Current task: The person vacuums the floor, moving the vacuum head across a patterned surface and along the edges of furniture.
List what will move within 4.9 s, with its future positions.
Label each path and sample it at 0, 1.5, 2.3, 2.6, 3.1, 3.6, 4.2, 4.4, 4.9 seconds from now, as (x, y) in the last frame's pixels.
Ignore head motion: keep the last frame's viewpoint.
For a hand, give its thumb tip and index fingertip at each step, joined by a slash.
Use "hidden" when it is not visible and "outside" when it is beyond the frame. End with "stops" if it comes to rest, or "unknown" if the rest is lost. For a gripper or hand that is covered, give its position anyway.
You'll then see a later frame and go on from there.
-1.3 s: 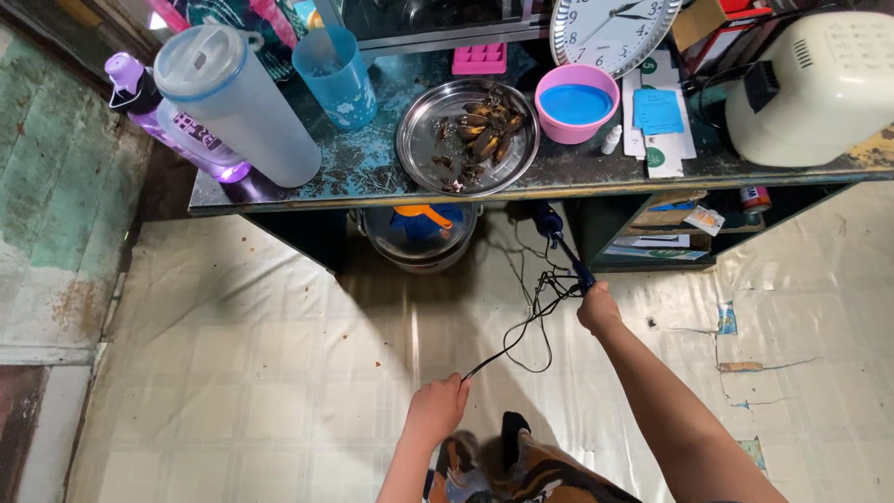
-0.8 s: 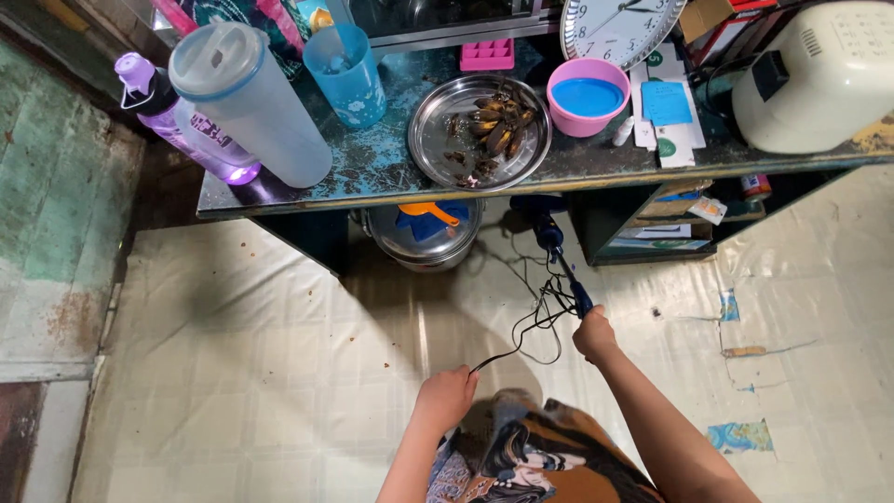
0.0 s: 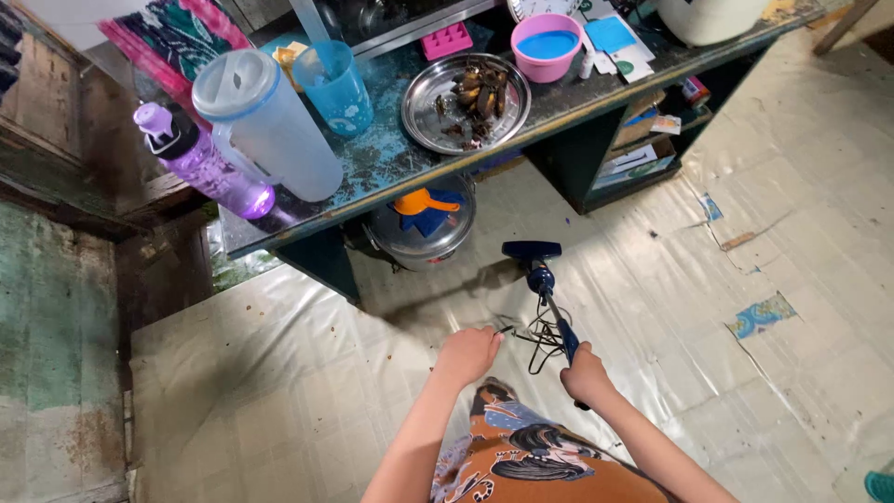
blue stick vacuum cleaner: (546, 292) outside (212, 480) (201, 427) (215, 322) (191, 267) (163, 225) (160, 224) (149, 230)
black power cord: (538, 337) outside outside outside (147, 404) (140, 334) (84, 276) (94, 272) (98, 269)
left hand: (500, 337)/(486, 342) outside outside outside (94, 476)/(95, 490) (83, 398)/(85, 412) (30, 327)/(28, 341) (35, 323)/(35, 336) (42, 302)/(42, 315)
right hand: (568, 370)/(582, 356) outside outside (230, 490)/(246, 481) (246, 383)/(261, 372) (224, 314)/(240, 312) (188, 266)/(202, 266) (185, 264)/(198, 265) (174, 268)/(190, 266)

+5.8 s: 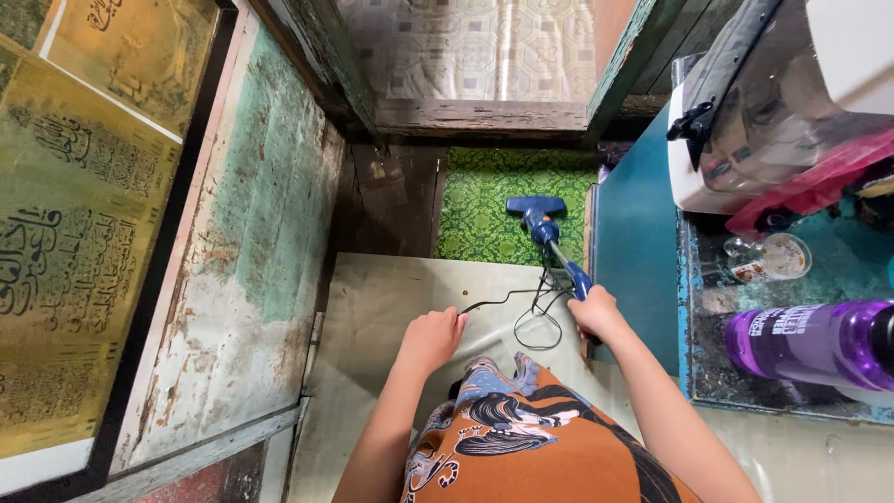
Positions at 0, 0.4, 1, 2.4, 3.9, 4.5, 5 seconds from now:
blue stick vacuum cleaner: (549, 240) (557, 249) (581, 253) outside outside outside outside
black power cord: (534, 300) (545, 304) (570, 294) (427, 6) outside outside outside
left hand: (464, 316)/(450, 326) (480, 309)/(464, 320) (492, 300)/(478, 311) (360, 62)/(351, 78) outside outside outside
right hand: (571, 302)/(582, 314) (585, 316)/(598, 319) (626, 285)/(636, 287) outside outside outside outside

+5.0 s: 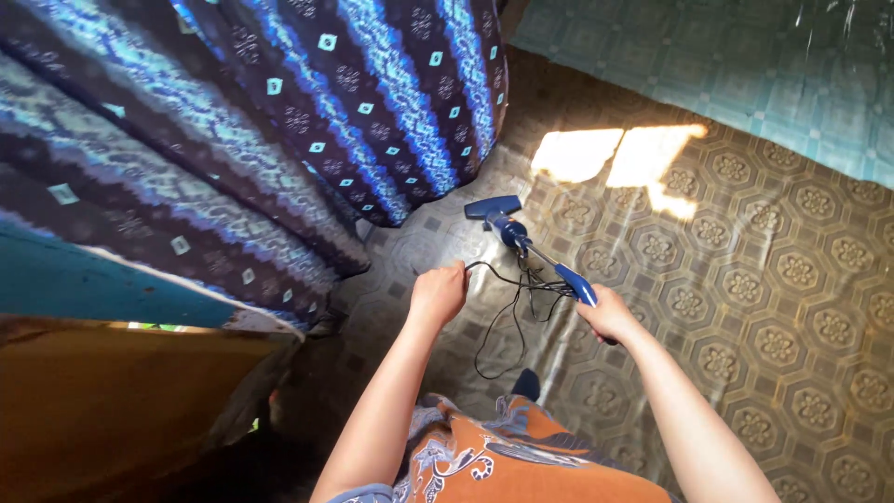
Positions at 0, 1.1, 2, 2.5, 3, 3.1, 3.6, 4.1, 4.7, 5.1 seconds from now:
blue stick vacuum cleaner: (525, 243) (552, 121) (533, 82) (513, 83) (501, 88) (500, 92) (496, 115) (463, 166) (460, 174) (455, 175)
black power cord: (514, 295) (540, 158) (545, 105) (534, 112) hidden hidden hidden hidden hidden (464, 193)
blue and purple patterned curtain: (265, 133) (265, 133) hidden hidden (202, 99) (203, 110) (186, 96) (195, 73) (176, 59) (167, 75)
left hand: (470, 272)/(455, 278) (560, 126)/(546, 102) (510, 89)/(505, 79) (499, 87)/(493, 81) (493, 96)/(484, 87) (493, 101)/(484, 91) (490, 124)/(484, 119) (460, 172)/(453, 169) (447, 172)/(441, 168) (441, 174)/(435, 168)
right hand: (578, 305)/(580, 302) (552, 129)/(557, 138) unknown

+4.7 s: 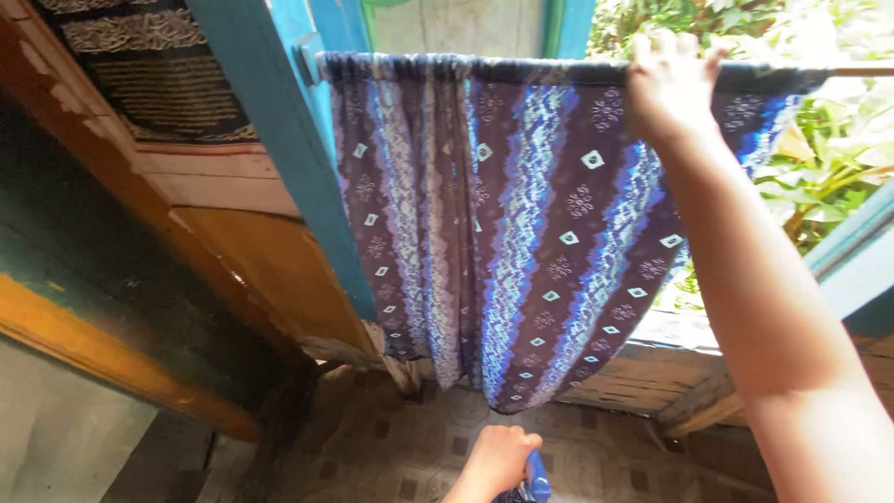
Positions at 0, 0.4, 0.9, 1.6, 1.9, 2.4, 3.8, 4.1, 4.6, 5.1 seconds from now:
blue stick vacuum cleaner: (535, 479) (531, 473) (526, 467) (518, 465) (527, 476) outside outside outside outside outside
black power cord: hidden (515, 491) (505, 488) (504, 490) outside outside outside outside outside outside
blue and purple patterned curtain: (510, 217) (497, 217) (467, 208) (445, 215) (447, 204) (444, 353) stops
left hand: (530, 463)/(530, 453) (525, 456)/(528, 446) (525, 446)/(525, 441) (521, 442)/(522, 434) (530, 440)/(535, 432) (555, 462)/(552, 440) outside outside outside outside
right hand: (638, 94)/(639, 41) (603, 80)/(599, 71) (513, 81)/(518, 43) (534, 74)/(526, 63) (519, 176)/(530, 122) (557, 473)/(557, 436) outside outside outside outside

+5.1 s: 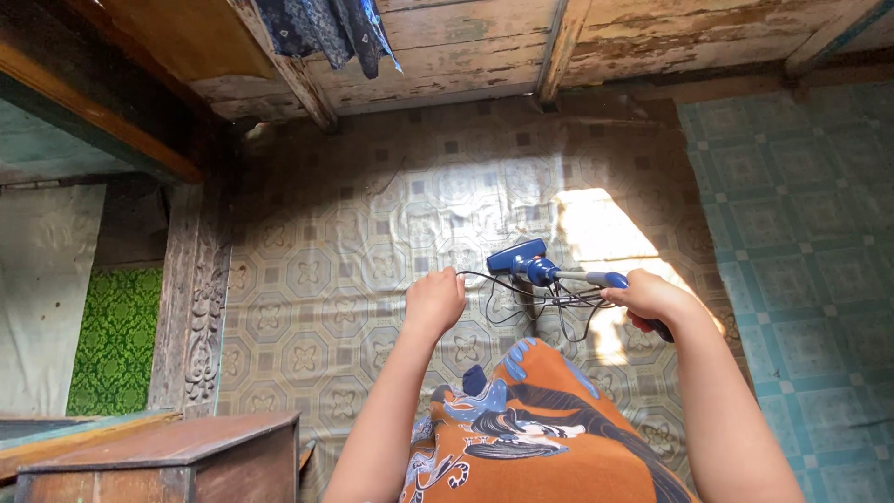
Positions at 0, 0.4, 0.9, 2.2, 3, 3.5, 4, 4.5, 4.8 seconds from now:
blue stick vacuum cleaner: (555, 274) (551, 274) (549, 275) (558, 311) (525, 203) (530, 161) (537, 109) (538, 135) (537, 184)
black power cord: (542, 299) (555, 301) (554, 299) (547, 351) (503, 269) (504, 231) (520, 159) (519, 178) (521, 225)
left hand: (463, 279)/(450, 287) (465, 268)/(453, 276) (474, 266)/(460, 277) (501, 366)/(490, 379) (444, 306)/(437, 319) (439, 265)/(429, 279) (464, 210)/(455, 226) (458, 221)/(451, 238) (457, 247)/(447, 262)
right hand: (603, 295)/(631, 316) (609, 310)/(628, 320) (602, 310)/(621, 325) (584, 383)/(602, 378) (542, 277)/(554, 265) (556, 226)/(570, 220) (567, 162)/(578, 155) (570, 195)/(580, 189) (574, 245)/(585, 237)

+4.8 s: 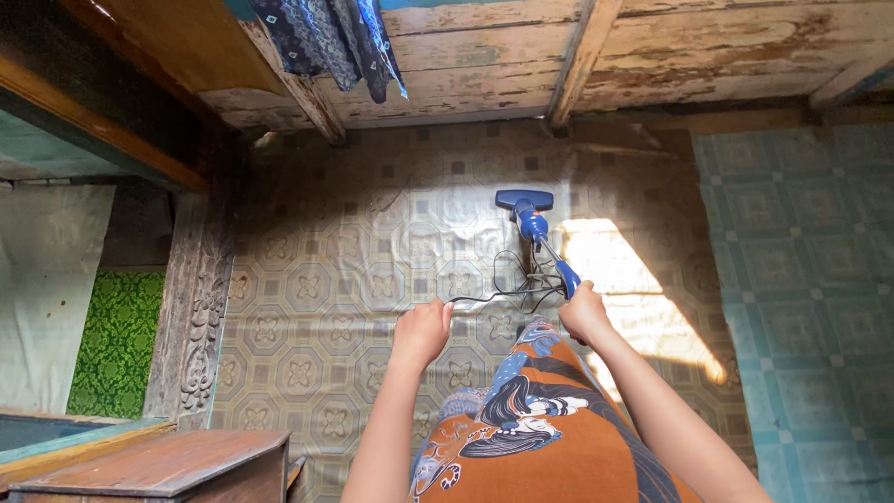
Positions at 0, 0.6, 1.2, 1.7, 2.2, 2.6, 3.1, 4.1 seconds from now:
blue stick vacuum cleaner: (538, 236) (525, 264) (524, 176) (522, 156) (500, 231) (479, 268) (487, 215) (484, 178)
black power cord: (517, 285) (496, 317) (500, 238) (497, 213) (473, 275) (459, 316) (462, 269) (457, 232)
left hand: (450, 304)/(440, 316) (431, 345)/(420, 353) (428, 287)/(419, 298) (431, 251)/(422, 264) (405, 285)/(395, 295) (387, 317)/(377, 324) (391, 308)/(382, 319) (403, 279)/(397, 290)
right hand: (571, 304)/(583, 295) (555, 337)/(562, 332) (550, 245)/(556, 247) (539, 224)/(544, 226) (518, 302)/(523, 307) (502, 343)/(507, 343) (517, 286)/(521, 291) (507, 251)/(511, 251)

